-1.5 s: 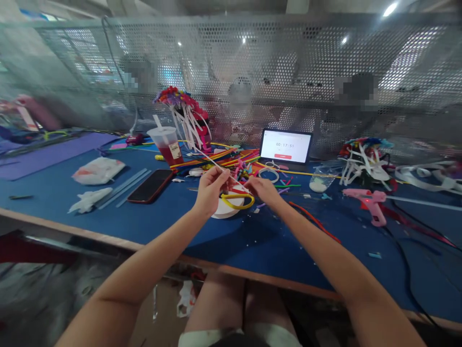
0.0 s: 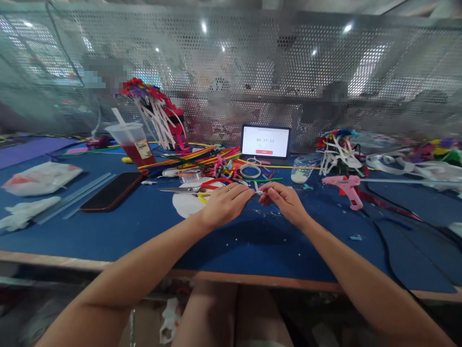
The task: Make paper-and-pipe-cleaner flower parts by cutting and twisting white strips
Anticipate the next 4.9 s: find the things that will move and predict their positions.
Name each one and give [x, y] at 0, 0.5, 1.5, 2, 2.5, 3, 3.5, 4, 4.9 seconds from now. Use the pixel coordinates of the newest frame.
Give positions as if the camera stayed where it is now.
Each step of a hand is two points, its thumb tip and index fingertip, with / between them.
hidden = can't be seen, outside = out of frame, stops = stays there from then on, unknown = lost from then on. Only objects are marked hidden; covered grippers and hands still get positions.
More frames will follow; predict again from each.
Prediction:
thin white strip: [257, 192] [256, 196] [259, 195] [259, 195] [259, 195] [258, 196] [258, 197] [258, 198] [259, 201]
left hand: [248, 196]/[254, 193] [248, 200]/[254, 200] [252, 198]/[256, 197] [251, 201]/[258, 195] [251, 203]/[258, 197] [250, 201]/[255, 198] [250, 207]/[258, 205] [250, 204]/[257, 200] [254, 201]/[257, 203]
right hand: [267, 191]/[260, 193] [261, 200]/[259, 196] [264, 200]/[259, 200] [261, 202]/[260, 199] [262, 199]/[261, 200] [265, 201]/[258, 194] [260, 200]/[262, 200] [261, 200]/[261, 198] [267, 206]/[259, 205]

